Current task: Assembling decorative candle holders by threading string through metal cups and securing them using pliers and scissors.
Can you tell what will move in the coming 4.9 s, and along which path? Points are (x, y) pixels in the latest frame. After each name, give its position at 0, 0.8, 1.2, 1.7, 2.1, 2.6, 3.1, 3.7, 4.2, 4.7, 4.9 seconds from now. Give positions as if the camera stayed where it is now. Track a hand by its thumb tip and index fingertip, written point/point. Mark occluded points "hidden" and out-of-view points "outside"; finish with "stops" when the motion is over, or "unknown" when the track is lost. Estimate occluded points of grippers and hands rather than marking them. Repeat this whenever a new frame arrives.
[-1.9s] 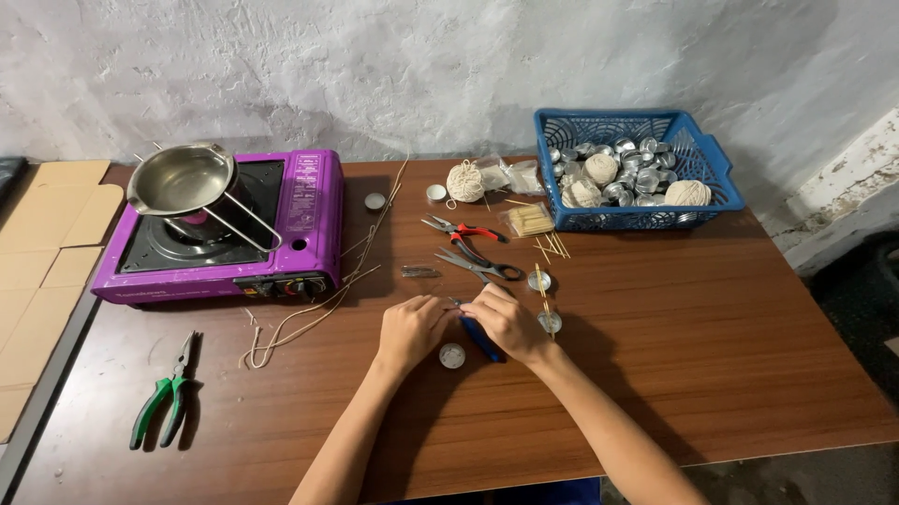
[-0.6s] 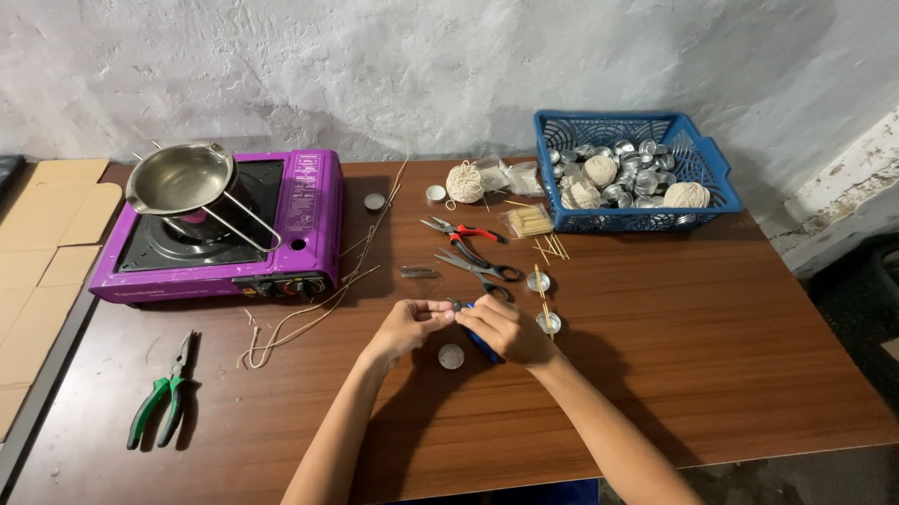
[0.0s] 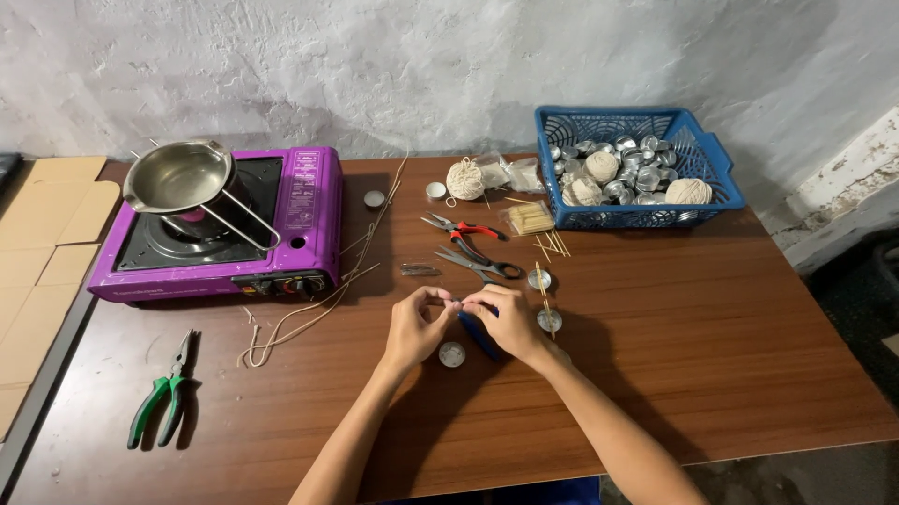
red and black pliers: (461, 227) (461, 227) (461, 227) (461, 227) (461, 227) (456, 230) (471, 223) (466, 305) stops
wooden toothpick wick holder: hidden hidden hidden hidden (411, 282) (403, 272) (414, 272) (427, 276) (434, 280) stops
left hand: (455, 307)/(449, 298) (460, 304)/(448, 289) (462, 301)/(448, 281) (455, 298)/(442, 280) (392, 269)/(400, 271) (404, 279)/(402, 265) (408, 279)/(409, 271) (422, 282)/(411, 265) (430, 286)/(418, 265) (431, 283)/(429, 274) (434, 282)/(436, 282)
right hand: (463, 303)/(461, 304) (462, 301)/(462, 302) (463, 298)/(462, 298) (457, 300)/(457, 295) (460, 281)/(467, 265) (468, 253)/(472, 238) (480, 244)/(485, 255) (480, 321)/(494, 335) (473, 324)/(482, 336) (464, 321)/(477, 331) (463, 321)/(477, 330)

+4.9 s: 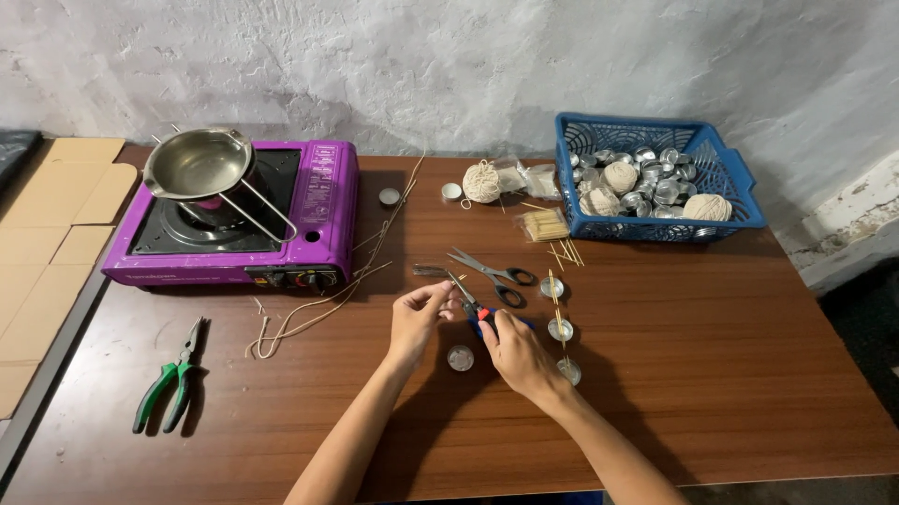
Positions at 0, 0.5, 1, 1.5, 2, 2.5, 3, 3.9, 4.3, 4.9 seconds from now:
red and black pliers: (480, 311) (479, 312) (487, 309) (486, 312) (505, 267) (456, 323) (454, 331) (444, 350) stops
black-handled scissors: (492, 272) (492, 272) (492, 272) (492, 272) (492, 272) (492, 272) (492, 272) (491, 274) (489, 259) (437, 298)
wooden toothpick wick holder: (455, 282) (455, 283) (459, 280) (459, 285) (468, 253) (418, 315) (417, 328) (417, 344) stops
left hand: (451, 284)/(453, 285) (450, 283)/(454, 291) (452, 286)/(454, 290) (450, 289)/(450, 294) (381, 279)/(377, 268) (387, 275)/(378, 273) (394, 275)/(388, 271) (392, 274)/(397, 266) (394, 273)/(388, 261) (406, 274)/(392, 269)
right hand: (478, 326)/(491, 336) (477, 329)/(492, 338) (486, 324)/(499, 335) (483, 326)/(499, 336) (504, 274)/(519, 290) (456, 325)/(478, 345) (459, 336)/(481, 343) (507, 291)/(506, 274) (502, 287)/(496, 267) (436, 323)/(440, 314)

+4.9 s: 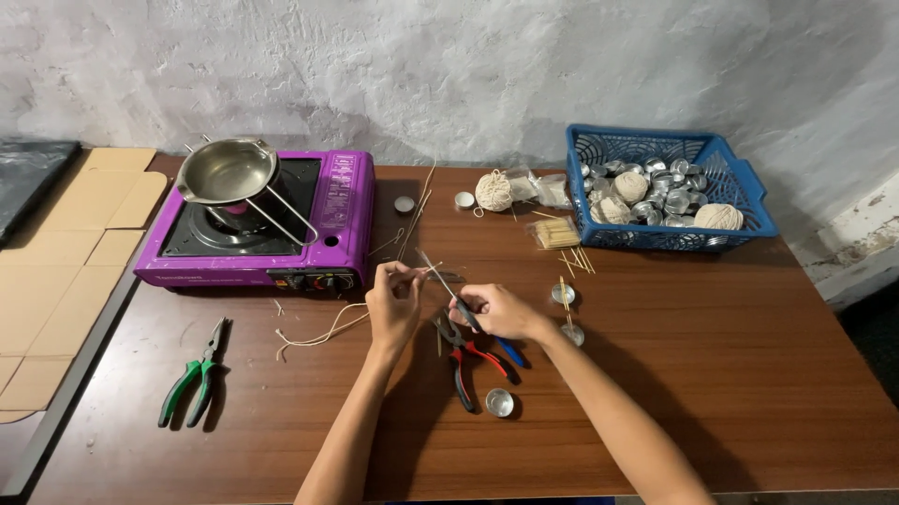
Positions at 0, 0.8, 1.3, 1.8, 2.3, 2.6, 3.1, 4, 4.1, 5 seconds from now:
red and black pliers: (464, 346) (464, 346) (464, 346) (464, 346) (457, 347) (464, 345) (483, 331) stops
black-handled scissors: (454, 296) (447, 302) (461, 315) (512, 269) stops
blue-handled cutters: (506, 341) (506, 341) (506, 341) (506, 341) (506, 341) (506, 341) (497, 313) (513, 316) stops
small metal cup: (500, 403) (500, 403) (500, 403) (500, 403) (500, 403) (500, 403) (522, 401) (560, 398) (544, 406) (496, 408)
left hand: (423, 276)/(410, 270) (430, 281)/(407, 274) (443, 291)/(424, 279) (426, 305)/(420, 297) (423, 309)/(415, 299) (426, 305)/(419, 299) (439, 308)/(436, 304) (438, 302)/(430, 303) (438, 301)/(428, 302) (442, 307)/(437, 301)
right hand: (452, 322)/(455, 314) (443, 327)/(454, 327) (467, 344)/(468, 345) (520, 295)/(528, 278) (445, 373)/(478, 341) (467, 369)/(481, 347) (510, 345)/(510, 333) (553, 417)/(555, 392) (536, 427)/(538, 397) (472, 340)/(479, 329)

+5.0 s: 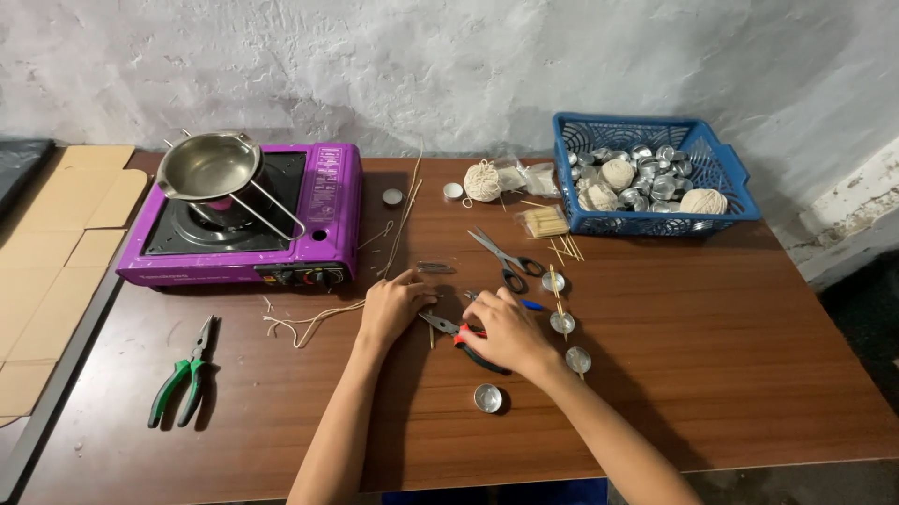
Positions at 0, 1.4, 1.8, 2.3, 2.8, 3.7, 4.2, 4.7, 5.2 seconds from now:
wooden toothpick wick holder: (431, 334) (422, 325) (451, 283) (475, 292) (470, 290) (473, 293) (476, 297) stops
short wick piece: hidden hidden (420, 265) (464, 286) hidden hidden hidden hidden hidden
left hand: (432, 300)/(427, 294) (409, 271)/(404, 260) (420, 269)/(420, 260) (463, 293)/(454, 281) (472, 296)/(445, 269) (480, 296)/(477, 294) (479, 300)/(473, 295) stops
right hand: (463, 332)/(469, 320) (440, 318)/(435, 307) (465, 296)/(460, 285) (488, 302)/(486, 295) (482, 299)/(478, 289) (482, 298)/(475, 294) (483, 305)/(479, 299) stops

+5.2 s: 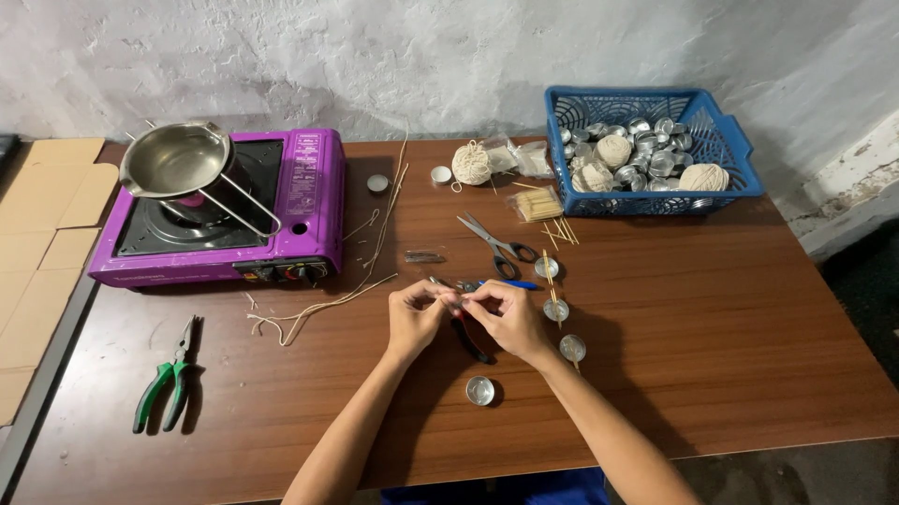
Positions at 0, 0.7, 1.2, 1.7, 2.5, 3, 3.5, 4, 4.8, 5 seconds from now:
small metal cup: (480, 390) (480, 390) (480, 390) (480, 390) (480, 390) (480, 390) (480, 390) (477, 393) (552, 350) (584, 290)
wooden toothpick wick holder: (459, 296) (460, 291) (468, 302) (482, 362) (478, 391) (477, 390) (477, 389) (476, 387) (550, 344) (585, 284)
left hand: (463, 294)/(458, 293) (460, 288)/(457, 286) (462, 294)/(459, 291) (475, 357)/(475, 353) (465, 373)/(473, 370) (468, 372)/(477, 366) (446, 398)/(439, 369) (463, 408)/(459, 381) (467, 406)/(459, 381) (470, 399)/(459, 377)
right hand: (465, 303)/(463, 298) (463, 303)/(461, 290) (477, 316)/(473, 299) (493, 380)/(489, 375) (486, 418)/(484, 421) (478, 419)/(482, 422) (492, 415)/(482, 375) (484, 414)/(478, 381) (560, 367)/(553, 337) (591, 307)/(589, 280)

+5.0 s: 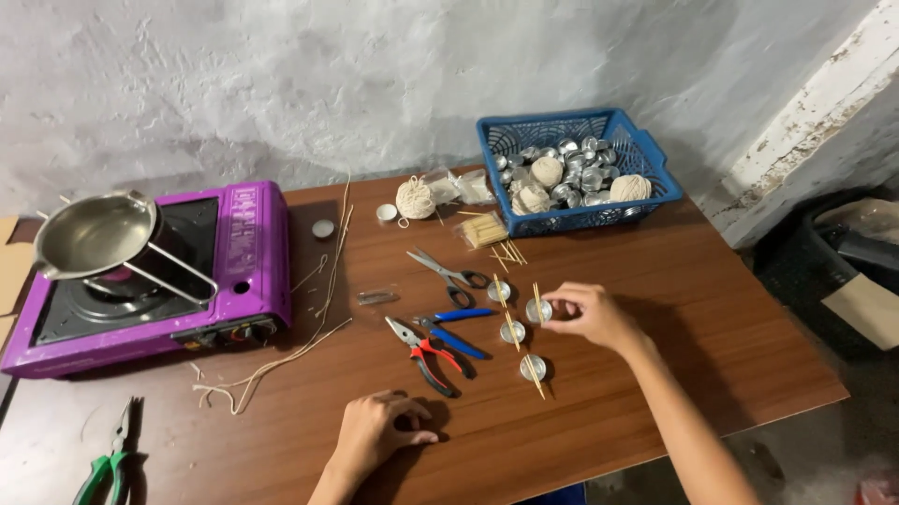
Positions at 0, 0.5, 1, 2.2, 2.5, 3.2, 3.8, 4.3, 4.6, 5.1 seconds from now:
small metal cup: (538, 310) (531, 288) stops
wooden toothpick wick holder: (538, 304) (530, 282) stops
left hand: (439, 440)/(426, 418) (443, 434)/(427, 417) (426, 368)/(417, 371) (399, 327)/(402, 344) stops
right hand: (547, 326)/(541, 300) (538, 302)/(533, 282) (543, 311)/(533, 276) (540, 315)/(529, 275) (542, 317)/(529, 275) (550, 312)/(537, 273) (540, 314)/(524, 274) (553, 307)/(543, 272) (585, 249)/(582, 240) (568, 208)/(578, 198)

